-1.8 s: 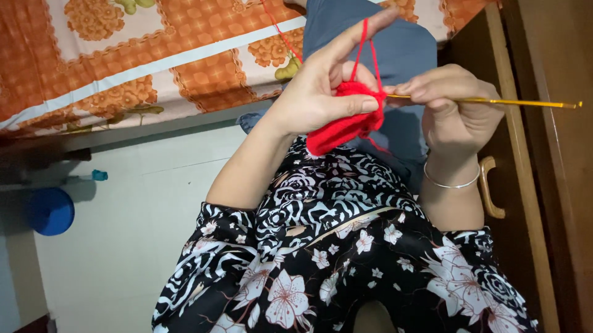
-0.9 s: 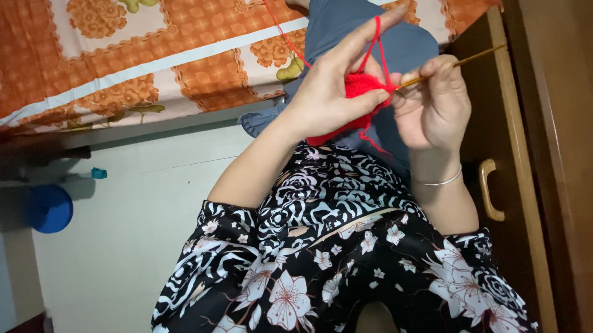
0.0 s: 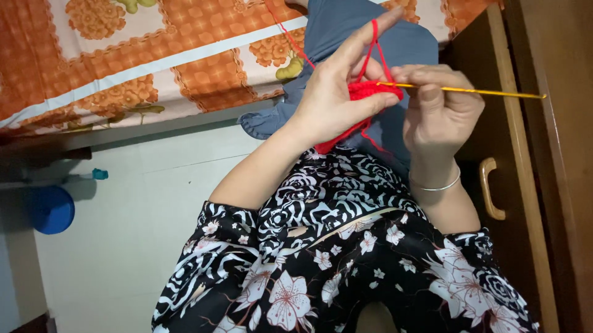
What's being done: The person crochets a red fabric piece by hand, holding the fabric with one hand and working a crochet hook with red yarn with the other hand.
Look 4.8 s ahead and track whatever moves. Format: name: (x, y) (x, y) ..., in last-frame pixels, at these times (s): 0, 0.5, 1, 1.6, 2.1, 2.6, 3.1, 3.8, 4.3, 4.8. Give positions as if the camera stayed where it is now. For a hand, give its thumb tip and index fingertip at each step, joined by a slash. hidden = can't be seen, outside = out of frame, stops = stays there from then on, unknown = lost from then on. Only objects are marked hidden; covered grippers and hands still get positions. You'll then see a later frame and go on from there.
red crocheted fabric piece with yarn: (359, 116) (357, 125) (357, 122) (367, 128) (361, 118) (368, 132) (364, 114) (376, 99) (370, 110) (363, 108)
gold crochet hook: (461, 90) (474, 81) (471, 98) (419, 137) (464, 123) (455, 79) (447, 82) (446, 99) (428, 69) (447, 84)
left hand: (390, 102)/(391, 19) (373, 95)/(382, 21) (370, 95)/(378, 21) (386, 93)/(386, 35) (376, 91)/(383, 34) (394, 91)/(409, 62) (383, 79)/(385, 29) (383, 72)/(391, 40) (384, 79)/(388, 56) (395, 93)/(382, 21)
right hand: (425, 87)/(417, 80) (435, 81)/(424, 74) (413, 87)/(412, 82) (388, 100)/(394, 104) (435, 111)/(430, 100) (440, 77)/(434, 56) (426, 81)/(434, 61) (409, 80)/(434, 83) (425, 64)/(431, 64) (419, 77)/(441, 77)

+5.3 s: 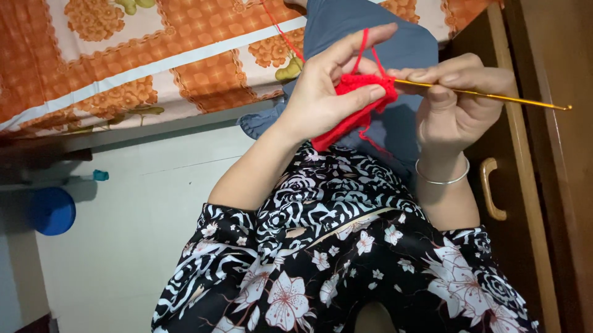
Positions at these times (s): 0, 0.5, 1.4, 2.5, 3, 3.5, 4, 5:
red crocheted fabric piece with yarn: (358, 115) (349, 116) (367, 111) (372, 106) (372, 106) (373, 99) (374, 125) (360, 114)
gold crochet hook: (477, 93) (480, 81) (464, 76) (476, 97) (476, 79) (451, 114) (438, 123) (468, 100)
left hand: (380, 97)/(388, 29) (367, 118)/(401, 69) (383, 102)/(401, 46) (375, 91)/(391, 46) (375, 88)/(392, 43) (377, 85)/(396, 44) (391, 94)/(396, 47) (370, 85)/(388, 65)
right hand: (439, 89)/(457, 75) (453, 95)/(458, 75) (449, 76)/(453, 64) (439, 87)/(448, 77) (454, 73)/(457, 65) (419, 93)/(432, 85) (419, 111)/(421, 109) (456, 91)/(449, 84)

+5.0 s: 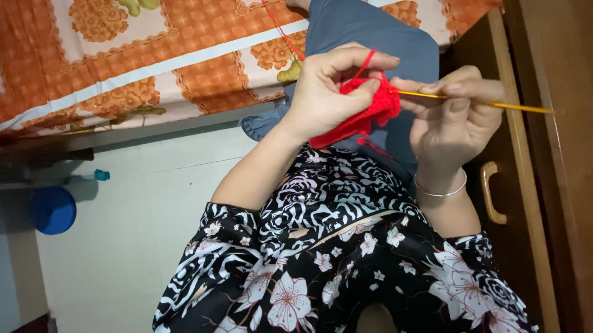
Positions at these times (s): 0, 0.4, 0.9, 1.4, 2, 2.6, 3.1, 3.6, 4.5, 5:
red crocheted fabric piece with yarn: (362, 115) (370, 113) (384, 103) (393, 97) (364, 103) (347, 100) (394, 110) (372, 125) (375, 123) (392, 138)
gold crochet hook: (471, 101) (460, 88) (459, 96) (453, 82) (458, 65) (434, 41) (405, 19) (383, 33) (390, 35) (450, 93)
left hand: (372, 86)/(391, 65) (385, 87)/(399, 56) (387, 91)/(403, 50) (399, 86)/(410, 69) (380, 67)/(379, 13) (363, 56)/outside (356, 50)/(344, 2) (350, 58)/(343, 24) (352, 54)/(351, 16) (397, 90)/(405, 36)
right hand: (459, 92)/(451, 85) (450, 88)/(448, 75) (443, 90)/(444, 76) (437, 73)/(452, 61) (444, 64)/(452, 48) (363, 97)/(368, 60) (425, 66)/(421, 67) (376, 106)/(371, 93) (393, 108)/(385, 102) (403, 88)/(409, 78)

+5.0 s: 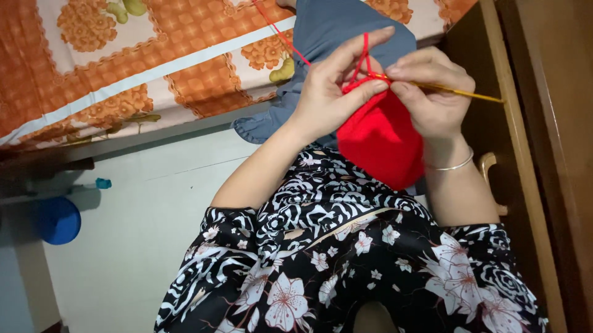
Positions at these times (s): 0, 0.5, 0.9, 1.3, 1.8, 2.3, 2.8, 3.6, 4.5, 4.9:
red crocheted fabric piece with yarn: (380, 136) (376, 135) (374, 133) (373, 134) (375, 128) (375, 124) (367, 122) (362, 120) (359, 112) (359, 113)
gold crochet hook: (435, 88) (448, 96) (443, 114) (440, 110) (432, 105) (429, 96) (438, 90) (443, 88) (444, 67) (448, 70)
left hand: (383, 88)/(385, 34) (389, 98)/(391, 42) (392, 97)/(391, 33) (387, 95)/(382, 28) (391, 92)/(381, 29) (388, 86)/(378, 42) (383, 85)/(367, 16) (358, 84)/(367, 20) (371, 84)/(367, 2) (369, 84)/(364, 4)
right hand: (389, 85)/(394, 75) (405, 88)/(410, 78) (402, 91)/(410, 87) (414, 102)/(406, 83) (408, 82)/(412, 77) (404, 73)/(410, 66) (417, 88)/(419, 70) (413, 91)/(413, 76) (415, 65)/(408, 58) (419, 68)/(413, 62)

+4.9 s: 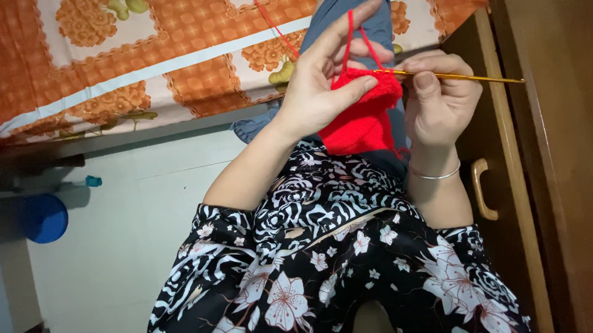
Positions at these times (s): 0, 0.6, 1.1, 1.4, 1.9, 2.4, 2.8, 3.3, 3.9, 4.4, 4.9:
red crocheted fabric piece with yarn: (361, 116) (360, 123) (366, 122) (370, 117) (370, 109) (374, 93) (380, 107) (360, 121) (362, 127) (364, 128) (367, 127)
gold crochet hook: (448, 77) (453, 79) (454, 95) (446, 109) (442, 106) (425, 104) (455, 100) (439, 113) (437, 119) (433, 130) (439, 121)
left hand: (372, 87)/(370, 9) (375, 90)/(376, 20) (373, 88)/(380, 26) (371, 82)/(351, 19) (370, 68)/(344, 1) (401, 98)/outside (378, 86)/(374, 0) (366, 95)/(378, 12) (364, 113)/(387, 41) (364, 113)/(367, 38) (366, 111)/(365, 37)
right hand: (421, 74)/(415, 68) (425, 83)/(415, 80) (430, 96)/(419, 86) (411, 94)/(407, 82) (416, 83)/(410, 72) (402, 80)/(405, 71) (430, 81)/(426, 66) (412, 100)/(411, 87) (391, 95)/(396, 81) (394, 108)/(397, 105) (405, 107)/(409, 99)

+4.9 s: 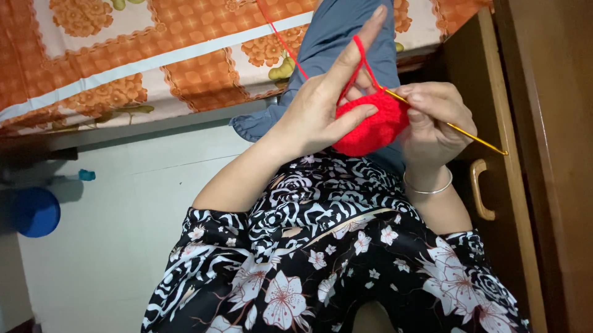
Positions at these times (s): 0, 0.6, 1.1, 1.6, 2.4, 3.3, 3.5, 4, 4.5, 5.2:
red crocheted fabric piece with yarn: (370, 126) (371, 125) (370, 125) (331, 62) (382, 87) (371, 114) (369, 115) (367, 116) (370, 116) (365, 120)
gold crochet hook: (443, 121) (449, 115) (442, 123) (464, 74) (453, 57) (452, 73) (452, 73) (471, 80) (469, 81) (482, 80)
left hand: (368, 110)/(370, 34) (369, 110)/(364, 43) (373, 107)/(364, 44) (406, 66)/(406, 23) (397, 62)/(393, 19) (385, 81)/(349, 0) (382, 83)/outside (378, 84)/outside (384, 83)/outside (380, 85)/(370, 1)
right hand: (409, 107)/(413, 99) (414, 107)/(418, 93) (398, 103)/(406, 97) (437, 59)/(439, 42) (457, 63)/(450, 47) (445, 74)/(435, 58) (448, 74)/(437, 62) (454, 81)/(446, 69) (460, 84)/(453, 67) (465, 86)/(453, 66)

